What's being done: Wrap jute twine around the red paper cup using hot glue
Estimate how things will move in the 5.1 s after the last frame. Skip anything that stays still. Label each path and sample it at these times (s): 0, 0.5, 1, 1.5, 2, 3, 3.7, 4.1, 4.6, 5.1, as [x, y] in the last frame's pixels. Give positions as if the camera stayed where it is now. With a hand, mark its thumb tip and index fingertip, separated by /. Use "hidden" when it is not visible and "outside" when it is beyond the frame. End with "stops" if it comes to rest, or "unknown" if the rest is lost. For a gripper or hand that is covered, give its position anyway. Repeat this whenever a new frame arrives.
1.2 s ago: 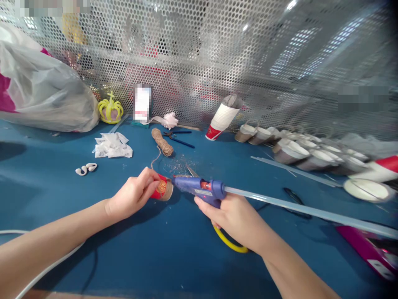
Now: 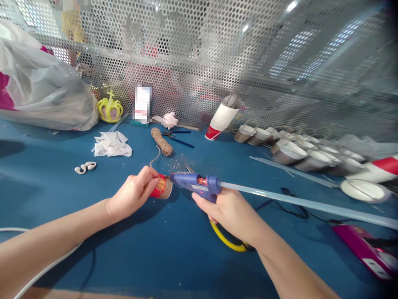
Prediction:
blue hot glue gun: [198, 184] [196, 198] [197, 198] [199, 186] [198, 183] [198, 196] [216, 154] [208, 160] [217, 166] [217, 166]
right hand: [195, 195]/[209, 213] [195, 205]/[202, 214] [197, 205]/[201, 213] [195, 196]/[209, 213] [194, 194]/[209, 210] [196, 206]/[207, 219] [214, 157]/[219, 168] [196, 158]/[202, 164] [169, 159]/[167, 163] [169, 163]/[168, 161]

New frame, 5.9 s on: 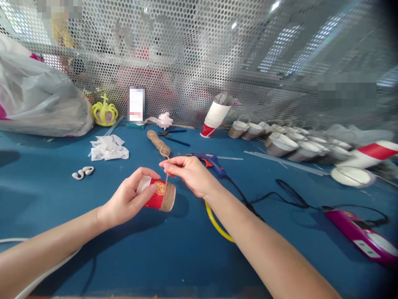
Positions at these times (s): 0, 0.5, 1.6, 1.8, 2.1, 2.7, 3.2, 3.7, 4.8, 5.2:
red paper cup partly wrapped in twine: [158, 194] [159, 195] [149, 181] [150, 180] [149, 186] [152, 191] [153, 188] [160, 195] [159, 188] [158, 187]
blue hot glue gun: [210, 161] [210, 161] [210, 161] [210, 161] [210, 161] [210, 161] [210, 161] [210, 161] [216, 163] [200, 188]
bundle of jute twine: [159, 144] [159, 144] [159, 144] [159, 144] [159, 144] [153, 135] [150, 141] stops
left hand: [155, 185]/[156, 181] [153, 194]/[159, 188] [147, 173]/[149, 170] [148, 174]/[148, 168] [152, 171]/[151, 165] [154, 179]/[155, 176] [154, 180]/[155, 175] [161, 195]/[167, 180] [155, 184]/[157, 181] [154, 181]/[156, 180]
right hand: [163, 167]/[161, 165] [158, 175]/[155, 173] [156, 186]/[157, 173] [157, 187]/[159, 171] [161, 190]/[163, 174] [160, 136]/[162, 133] [149, 150]/[149, 161] [144, 151]/[141, 161] [206, 176]/[206, 178] [196, 200]/[194, 204]

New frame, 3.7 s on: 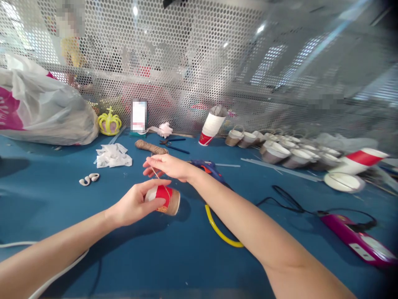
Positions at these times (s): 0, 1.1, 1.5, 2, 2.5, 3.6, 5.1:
blue hot glue gun: [207, 166] [211, 168] [199, 191] [197, 193] [198, 195] [199, 195] [199, 185]
left hand: [165, 199]/[169, 185] [159, 189]/[160, 187] [157, 186]/[159, 186] [157, 186]/[159, 186] [158, 187]/[160, 187] [158, 188]/[160, 188] [158, 192]/[161, 192]
right hand: [148, 159]/[145, 168] [204, 181]/[205, 183] [196, 204]/[195, 207] [196, 205]/[203, 216] [197, 206]/[209, 220] [197, 207]/[206, 220] [195, 198]/[202, 207]

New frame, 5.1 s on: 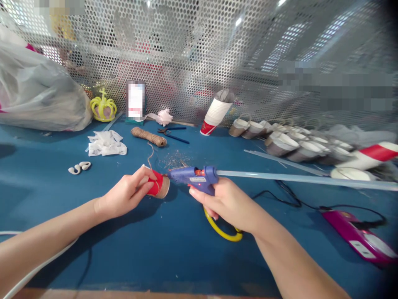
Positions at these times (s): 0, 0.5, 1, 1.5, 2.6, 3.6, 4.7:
blue hot glue gun: [195, 177] [194, 175] [194, 175] [197, 178] [199, 186] stops
right hand: [190, 190]/[197, 200] [190, 189]/[202, 202] [190, 189]/[205, 205] [192, 191]/[207, 207] [194, 199]/[212, 216] [194, 203]/[214, 222] [194, 201]/[209, 216]

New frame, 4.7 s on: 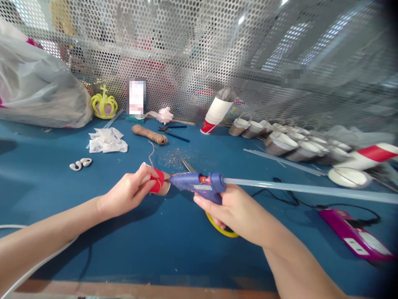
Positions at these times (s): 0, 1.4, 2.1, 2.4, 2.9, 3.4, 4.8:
red paper cup partly wrapped in twine: [158, 182] [157, 180] [156, 181] [157, 183] [159, 183] [158, 183] [149, 170]
blue hot glue gun: [199, 184] hidden [204, 156] stops
left hand: [152, 182]/[156, 179] [151, 182]/[155, 179] [151, 175]/[152, 170] [152, 178]/[154, 173] [150, 182]/[154, 177] [148, 181]/[154, 178] [144, 170]/[147, 166]

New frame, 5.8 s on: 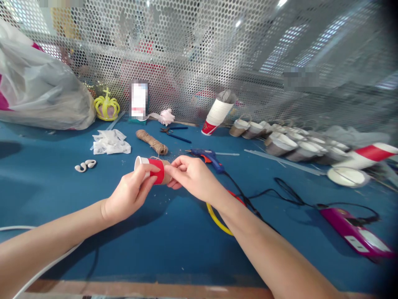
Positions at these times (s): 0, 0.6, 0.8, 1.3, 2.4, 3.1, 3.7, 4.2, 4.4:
red paper cup partly wrapped in twine: [155, 171] [154, 174] [153, 173] [156, 171] [155, 185] [155, 184] [157, 183] stops
blue hot glue gun: [208, 156] [208, 156] [208, 156] [208, 156] [208, 156] [208, 156] [205, 155] [206, 168] [201, 176]
left hand: [152, 177]/[156, 172] [150, 167]/[152, 166] [149, 164]/[151, 166] [151, 170]/[154, 165] [160, 170]/[158, 169] [160, 170]/[157, 170] [155, 180]/[160, 176] stops
right hand: [164, 168]/[171, 173] [162, 176]/[168, 176] [161, 178]/[165, 176] [167, 169]/[172, 172] [166, 191]/[168, 178] [180, 175]/[179, 170] [209, 163]/[212, 162] [203, 181]/[202, 181] [198, 189]/[203, 198]

